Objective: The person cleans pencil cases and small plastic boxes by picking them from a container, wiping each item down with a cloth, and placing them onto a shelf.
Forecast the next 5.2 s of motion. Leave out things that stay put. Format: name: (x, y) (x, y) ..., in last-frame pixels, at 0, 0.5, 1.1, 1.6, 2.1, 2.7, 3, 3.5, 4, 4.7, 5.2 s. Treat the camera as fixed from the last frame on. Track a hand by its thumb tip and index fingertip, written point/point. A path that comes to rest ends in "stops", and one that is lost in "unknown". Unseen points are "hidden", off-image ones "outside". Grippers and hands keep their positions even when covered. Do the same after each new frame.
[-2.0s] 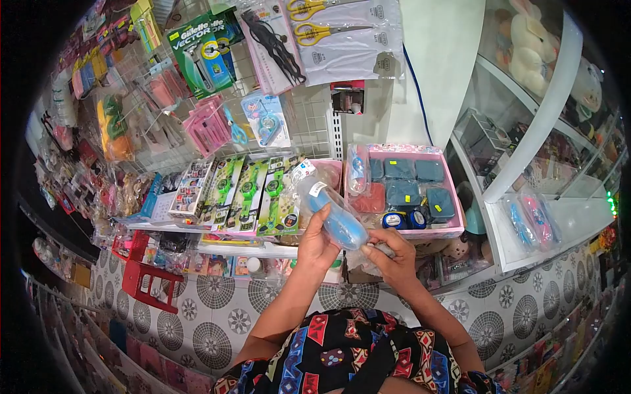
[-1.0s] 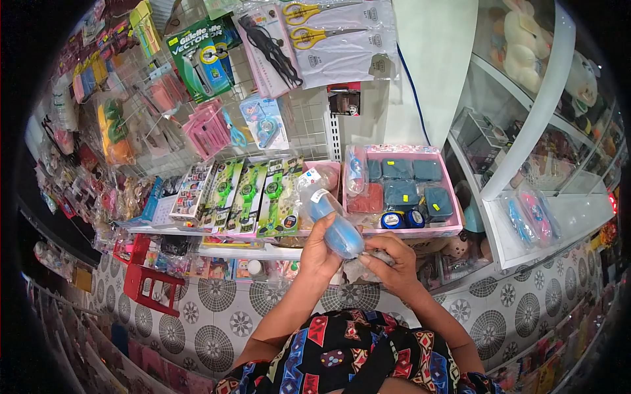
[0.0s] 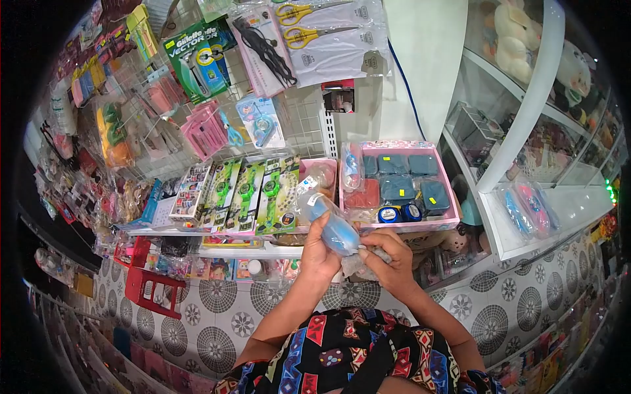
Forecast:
blue pencil case in clear wrapper: (330, 223) (329, 225) (329, 214) (329, 211) (337, 211) (340, 219) (359, 232) (350, 218) (377, 211) (512, 212) (572, 187)
small grey cloth: (357, 266) (357, 273) (367, 266) (363, 264) (359, 263) (399, 225) (364, 181) (350, 230) (391, 252) (507, 269) (575, 234)
left hand: (324, 214)/(333, 209) (325, 219)/(332, 214) (345, 219)/(330, 203) (347, 219)/(332, 204) (331, 214)/(339, 208) (328, 222)/(343, 215) (350, 233)/(355, 218) (332, 226)/(349, 222) (371, 220)/(379, 214) (508, 225)/(505, 211) (552, 248)/(542, 236)
right hand: (363, 254)/(365, 242) (362, 261)/(364, 248) (367, 240)/(369, 241) (361, 238)/(368, 243) (360, 238)/(365, 244) (412, 202)/(406, 205) (376, 190)/(375, 172) (367, 250)/(360, 233) (406, 269)/(403, 256) (507, 257)/(508, 236) (570, 220)/(571, 205)

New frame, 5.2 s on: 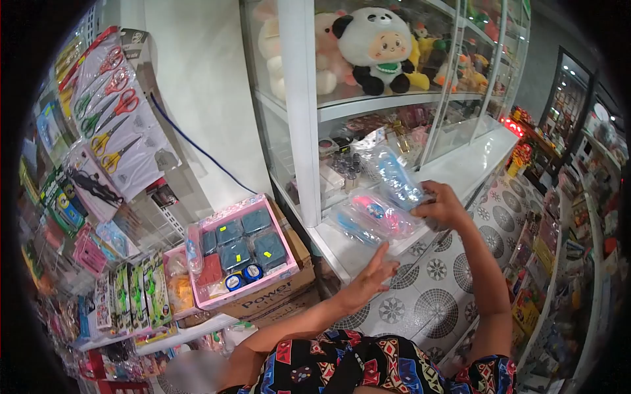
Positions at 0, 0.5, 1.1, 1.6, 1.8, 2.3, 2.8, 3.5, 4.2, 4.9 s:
blue pencil case in clear wrapper: (397, 180) (395, 195) (400, 197) stops
pink pencil case in clear wrapper: (194, 250) (194, 250) (194, 250) (191, 237) (186, 240) (194, 275) (192, 269) (212, 291) (198, 293) (229, 311)
small grey cloth: (434, 223) (426, 217) (438, 196) (398, 263) (382, 273) (200, 241) (191, 310) (218, 278) (255, 322) (272, 306)
left hand: (386, 264)/(383, 247) (353, 295)/(353, 274) (214, 271)/(201, 261) (202, 251)/(183, 240) (193, 247)/(176, 238) (175, 277)/(193, 268) (183, 281)/(191, 272) (219, 307)/(202, 281) (183, 295)/(185, 283) (179, 308)/(191, 287)
right hand: (416, 214)/(416, 194) (414, 214)/(415, 200) (436, 173)/(439, 182) (401, 245)/(407, 240) (386, 258)/(388, 255) (203, 244)/(202, 223) (215, 323)/(197, 314) (207, 297)/(211, 265) (250, 315)/(246, 298) (258, 294)/(251, 283)

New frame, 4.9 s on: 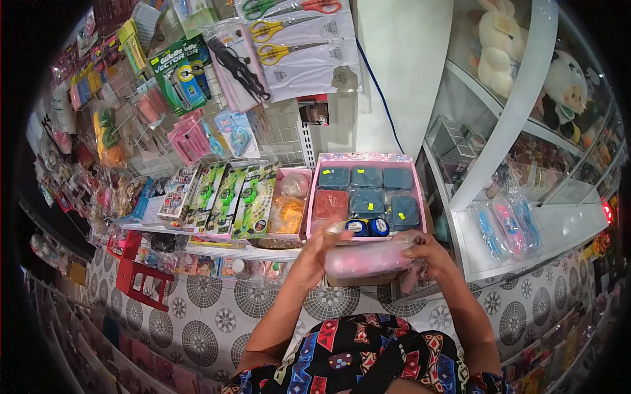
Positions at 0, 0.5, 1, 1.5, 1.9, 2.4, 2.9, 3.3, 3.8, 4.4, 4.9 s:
pink pencil case in clear wrapper: (368, 260) (374, 257) (349, 229) (376, 238) (381, 236) (470, 253) (519, 220) (510, 210) (500, 211) (556, 218) (536, 222)
small grey cloth: (411, 272) (399, 255) (360, 258) (397, 238) (394, 274) (462, 298) (527, 263) hidden hidden hidden hidden
left hand: (320, 238)/(336, 218) (359, 267)/(366, 248) (335, 241)/(338, 227) (361, 250)/(368, 233) (364, 249)/(373, 235) (459, 262)/(459, 238) (505, 269)/(495, 236) (477, 292)/(472, 261) (461, 298)/(457, 268) (403, 291)/(399, 278) (402, 295)/(398, 287)
right hand: (406, 255)/(399, 240) (390, 230)/(393, 214) (358, 279)/(345, 261) (409, 211)/(398, 206) (394, 260)/(390, 255) (458, 275)/(456, 267) (517, 242)/(517, 238) (511, 238)/(520, 226) (509, 237)/(514, 228) (559, 236)/(564, 229) (540, 237)/(544, 230)

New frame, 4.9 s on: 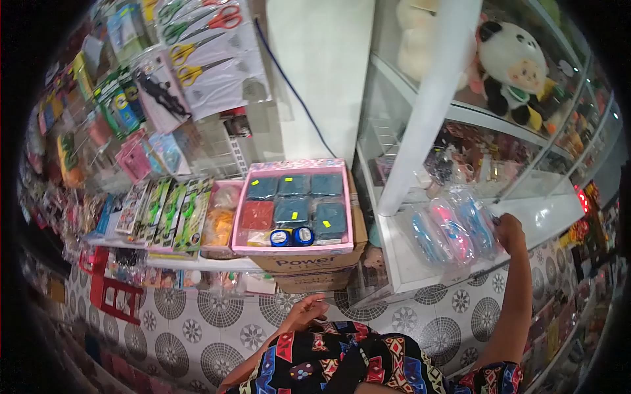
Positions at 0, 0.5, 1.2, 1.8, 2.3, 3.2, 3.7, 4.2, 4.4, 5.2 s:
small red box in clear wrapper: (257, 215) (257, 215) (257, 215) (257, 215) (257, 215) (257, 215) (257, 215) (258, 209) (248, 199) (215, 245)
small grey cloth: hidden (503, 255) (518, 263) (476, 246) (383, 261) (384, 261) (386, 259) (386, 259) (386, 260) (204, 229)
left hand: (324, 307)/(324, 297) (323, 305)/(322, 296) (309, 307)/(321, 273) unknown
right hand: (496, 237)/(501, 228) (498, 244)/(504, 248) (525, 233)/(525, 247) (487, 210)/(488, 204) (375, 233)/(381, 225) (391, 233)/(393, 231) (393, 232)/(392, 230) (393, 233)/(395, 229) (393, 231)/(395, 231) (211, 246)/(206, 224)

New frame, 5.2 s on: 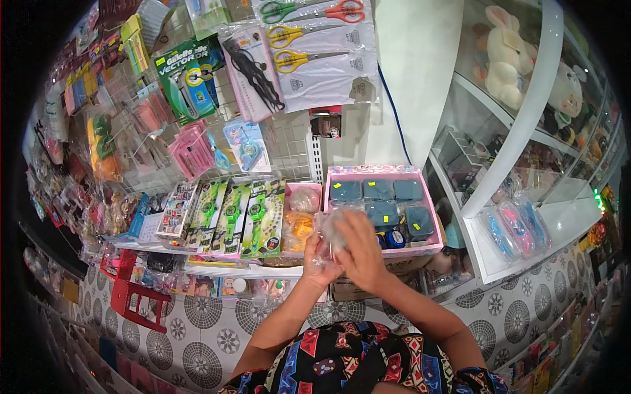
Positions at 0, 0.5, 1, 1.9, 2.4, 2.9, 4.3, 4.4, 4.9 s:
small red box in clear wrapper: (325, 248) (338, 240) (322, 262) (330, 292) (332, 265) (332, 270) (337, 274) (341, 276) (328, 267)
small grey cloth: (332, 230) (367, 220) (348, 281) (362, 275) (344, 274) (344, 273) (373, 272) (366, 263) (348, 290)
left hand: (312, 232)/(337, 220) (302, 236)/(337, 223) (293, 256)/(317, 246) (306, 294)/(320, 275) (313, 263)/(331, 256) (312, 264)/(330, 256) (315, 264)/(326, 259) (318, 264)/(331, 260) (319, 263)/(318, 255)
right hand: (340, 248)/(337, 224) (371, 226)/(372, 208) (350, 286)/(350, 280) (360, 270)/(358, 273) (339, 303)/(347, 267) (341, 296)/(347, 261) (366, 285)/(371, 271) (357, 275)/(362, 255) (358, 299)/(346, 286)

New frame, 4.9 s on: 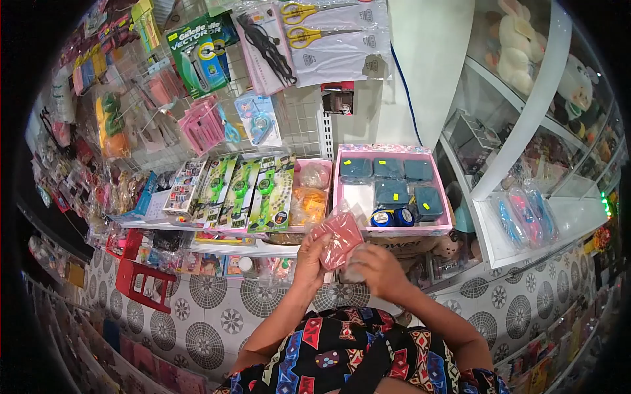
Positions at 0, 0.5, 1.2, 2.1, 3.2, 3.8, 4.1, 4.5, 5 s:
small red box in clear wrapper: (336, 239) (331, 254) (336, 243) (361, 248) (460, 256) (515, 236) (506, 230) stops
small grey cloth: (356, 264) (344, 248) (369, 247) (377, 238) (467, 296) (509, 275) (507, 269) (543, 279) (504, 283)
left hand: (328, 235)/(327, 227) (348, 260)/(337, 236) (319, 234)/(332, 229) (345, 238)/(353, 229) (439, 247)/(444, 237) (478, 241)/(476, 242) (464, 252)/(465, 248) (384, 182)/(380, 172) (382, 186)/(377, 191)
right hand: (366, 274)/(355, 259) (362, 253)/(347, 242) (369, 258)/(367, 237) (380, 243)/(378, 227) (465, 277)/(458, 268) (517, 256)/(512, 260) (511, 252)/(508, 257) (553, 263)/(548, 267) (510, 273)/(512, 274)

